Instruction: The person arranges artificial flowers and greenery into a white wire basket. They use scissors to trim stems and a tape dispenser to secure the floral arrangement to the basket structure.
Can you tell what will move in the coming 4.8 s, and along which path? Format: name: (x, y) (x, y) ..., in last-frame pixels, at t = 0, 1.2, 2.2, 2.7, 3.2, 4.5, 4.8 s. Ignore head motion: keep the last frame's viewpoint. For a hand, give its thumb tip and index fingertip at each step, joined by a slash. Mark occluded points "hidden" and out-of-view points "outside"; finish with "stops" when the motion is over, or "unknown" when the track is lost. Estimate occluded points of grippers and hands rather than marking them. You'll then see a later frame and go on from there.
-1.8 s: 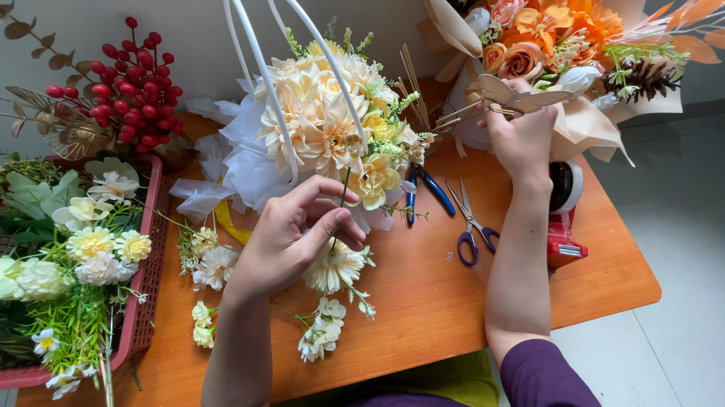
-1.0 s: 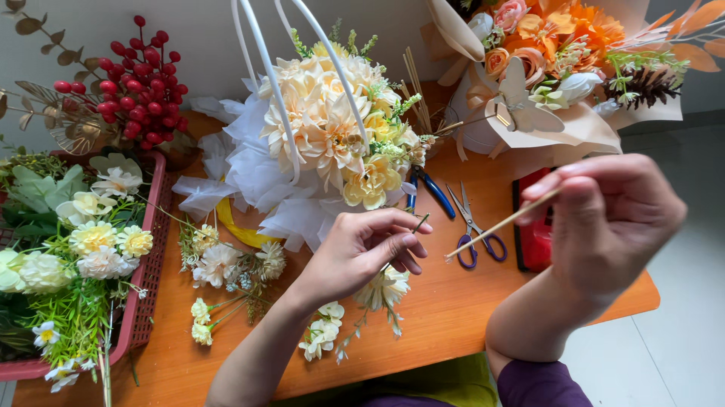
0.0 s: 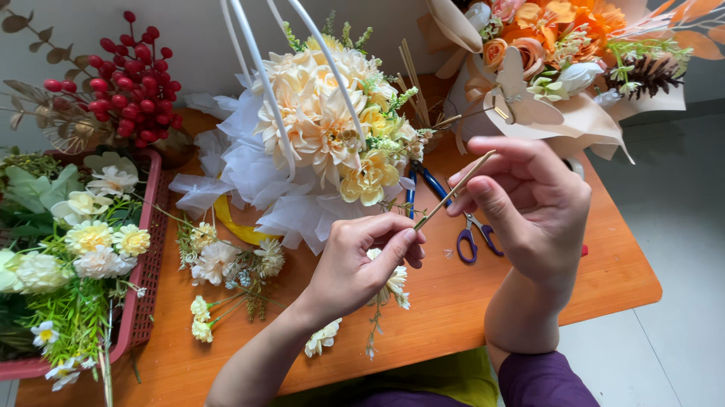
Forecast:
cream pompom flower with green stem and sprigs: (387, 280) (412, 293) (425, 297) (423, 297) (410, 290) (371, 254) (360, 255)
thin wooden stick: (454, 190) (476, 193) (487, 207) (487, 204) (471, 193) (531, 284) (521, 266)
left hand: (415, 232)/(421, 248) (443, 238)/(453, 252) (456, 247)/(464, 258) (454, 244)/(463, 257) (438, 235)/(448, 248) (438, 265)/(456, 268) (435, 257)/(446, 260)
right hand: (472, 182)/(475, 150) (598, 223)/(595, 219) (583, 261)/(578, 273) (570, 262)/(567, 275) (497, 258)/(493, 263) (454, 273)/(454, 269) (455, 261)/(457, 255)

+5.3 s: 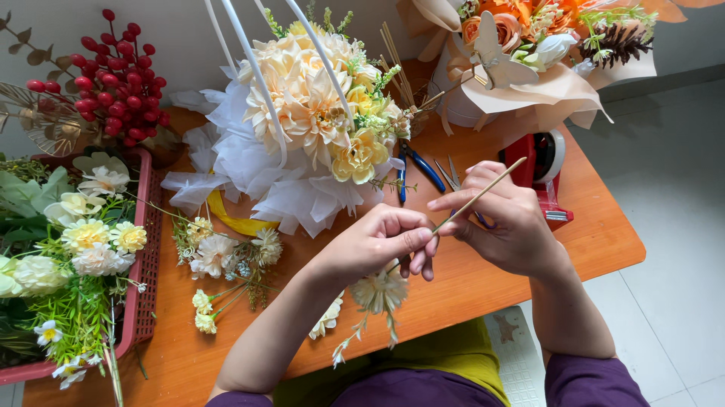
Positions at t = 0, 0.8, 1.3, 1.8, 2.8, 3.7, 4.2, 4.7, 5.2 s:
cream pompom flower with green stem and sprigs: (379, 288) (368, 292) (379, 253) (381, 275) (378, 244) (374, 276) (389, 250) (382, 277) (379, 244)
thin wooden stick: (479, 196) (443, 160) (436, 140) (439, 154) (446, 157) (453, 180) (434, 157) (432, 156) (446, 143)
left hand: (434, 235)/(435, 258) (407, 211)/(416, 239) (402, 190)/(410, 209) (411, 210)/(421, 235) (409, 197)/(421, 208) (417, 222)/(420, 234) (406, 208)/(409, 211) (408, 209)/(420, 236) (404, 192)/(418, 205)
right hand: (437, 225)/(437, 215) (408, 203)/(407, 206) (402, 182)/(413, 188) (408, 199)/(410, 198) (409, 190)/(412, 190) (418, 216)/(415, 214) (403, 194)/(406, 191) (407, 202)/(417, 203) (404, 179)/(415, 184)

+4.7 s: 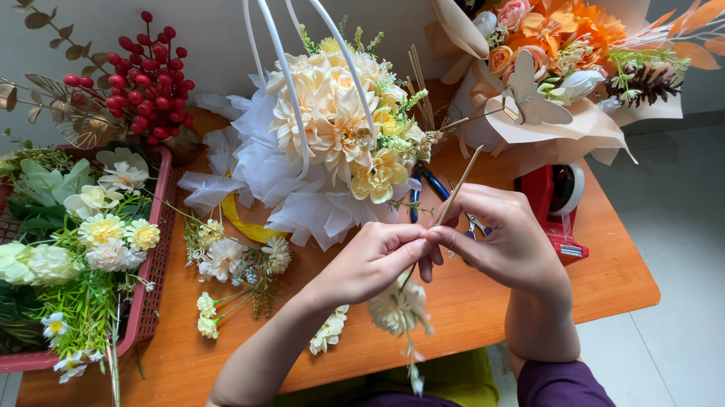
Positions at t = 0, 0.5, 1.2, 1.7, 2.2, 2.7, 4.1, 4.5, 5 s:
cream pompom flower with green stem and sprigs: (397, 305) (396, 271) (401, 296) (407, 271) (423, 273) (431, 290) (409, 275) (394, 267) (396, 262)
thin wooden stick: (458, 188) (472, 176) (477, 186) (461, 168) (468, 177) (489, 203) (474, 175) (463, 169) (476, 173)
left hand: (428, 239)/(438, 268) (425, 220)/(438, 235) (436, 248)/(457, 252) (433, 224)/(435, 217) (446, 231)/(449, 219) (461, 249)/(465, 239) (435, 229)/(445, 219) (421, 222)/(430, 210) (423, 218)/(432, 210)
right hand: (428, 232)/(438, 234) (427, 208)/(437, 214) (442, 225)/(438, 233) (569, 209)/(564, 198) (582, 234)/(569, 234) (597, 245)/(589, 254) (480, 247)/(482, 254) (428, 217)/(438, 226) (431, 208)/(438, 216)

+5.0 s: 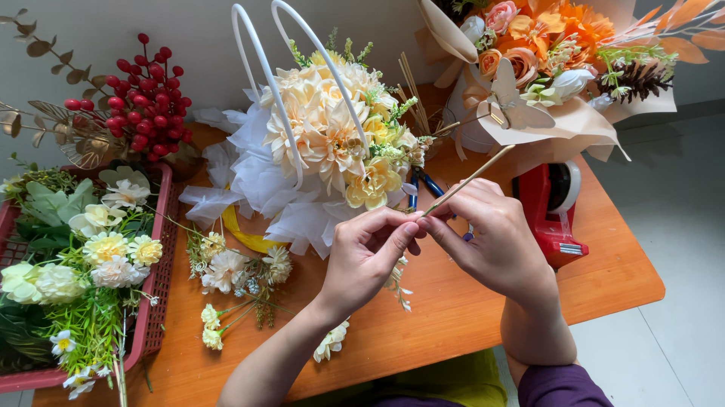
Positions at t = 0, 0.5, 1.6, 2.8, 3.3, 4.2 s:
cream pompom flower with green stem and sprigs: (393, 271) (391, 257) (392, 274) (392, 295) (390, 267) (390, 299)
thin wooden stick: (468, 181) (481, 201) (467, 211) (443, 213) (450, 181) (454, 190)
left hand: (418, 227)/(426, 219) (418, 229)/(426, 237) (407, 226)/(407, 215) (417, 239)/(415, 255) (412, 230)/(414, 229) (421, 241)/(418, 239)
right hand: (425, 217)/(433, 225) (430, 224)/(433, 208) (434, 230)/(427, 213) (416, 249)/(422, 253) (423, 224)/(427, 227) (419, 243)/(416, 238)

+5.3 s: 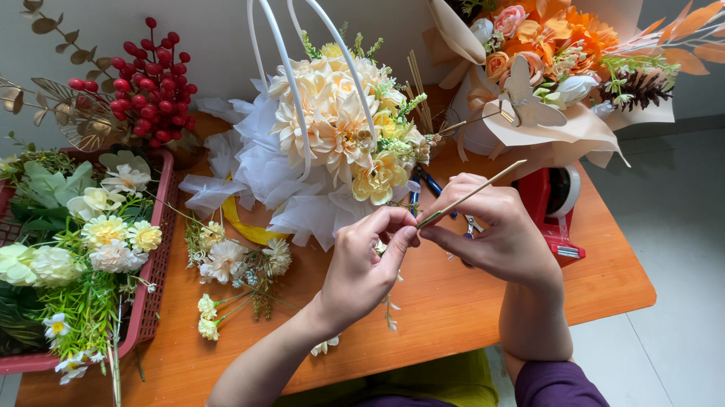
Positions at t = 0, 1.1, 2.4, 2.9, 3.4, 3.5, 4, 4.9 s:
cream pompom flower with green stem and sprigs: (383, 258) (386, 257) (385, 259) (390, 281) (392, 271) (392, 271) (387, 280) (375, 205)
thin wooden stick: (471, 193) (479, 197) (444, 169) (452, 180) (465, 177) (465, 180) (496, 243) hidden
left hand: (412, 228)/(417, 232) (416, 232)/(421, 227) (408, 227)/(407, 224) (416, 240)/(415, 235) (417, 235)/(418, 224) (415, 235)/(417, 228) (417, 263)/(420, 265) (378, 236)/(389, 250)
right hand: (420, 229)/(418, 227) (421, 231)/(423, 222) (422, 231)/(434, 192) (418, 232)/(420, 223) (418, 224)/(421, 225) (418, 224)/(422, 224) (419, 263)/(428, 260) (402, 227)/(403, 229)

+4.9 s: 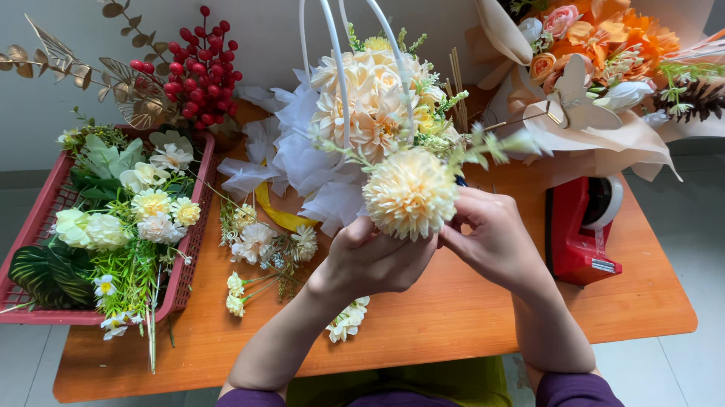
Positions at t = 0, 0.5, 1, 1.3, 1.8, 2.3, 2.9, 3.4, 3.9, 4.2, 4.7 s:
cream pompom flower with green stem and sprigs: (410, 194) (476, 152) (613, 129) (648, 143) (661, 147) (605, 185) (425, 192) (433, 181) (430, 183) (435, 187) (435, 179)
thin wooden stick: hidden hidden (460, 198) (456, 194) (462, 197) (441, 195) hidden hidden hidden hidden hidden
white-handled basket of cream flowers and tulle: (357, 124) (357, 124) (359, 133) (350, 143) stops
left hand: (413, 224)/(421, 239) (400, 206)/(416, 215) (352, 167)/(354, 170) (378, 199)/(370, 201) (425, 257)/(407, 210) (415, 285)/(410, 228) (416, 298)/(403, 242) (420, 286)/(392, 251) (427, 269)/(393, 227) (425, 259)/(394, 194) (421, 262)/(385, 233)
right hand: (433, 220)/(434, 222) (440, 192)/(438, 209) (488, 180)/(488, 178) (497, 175)/(505, 179) (509, 176)/(518, 181) (470, 191)/(478, 195) (409, 205)/(402, 199) (406, 196)/(408, 201) (402, 192)/(410, 194) (406, 186)/(415, 185) (406, 182)/(409, 201)

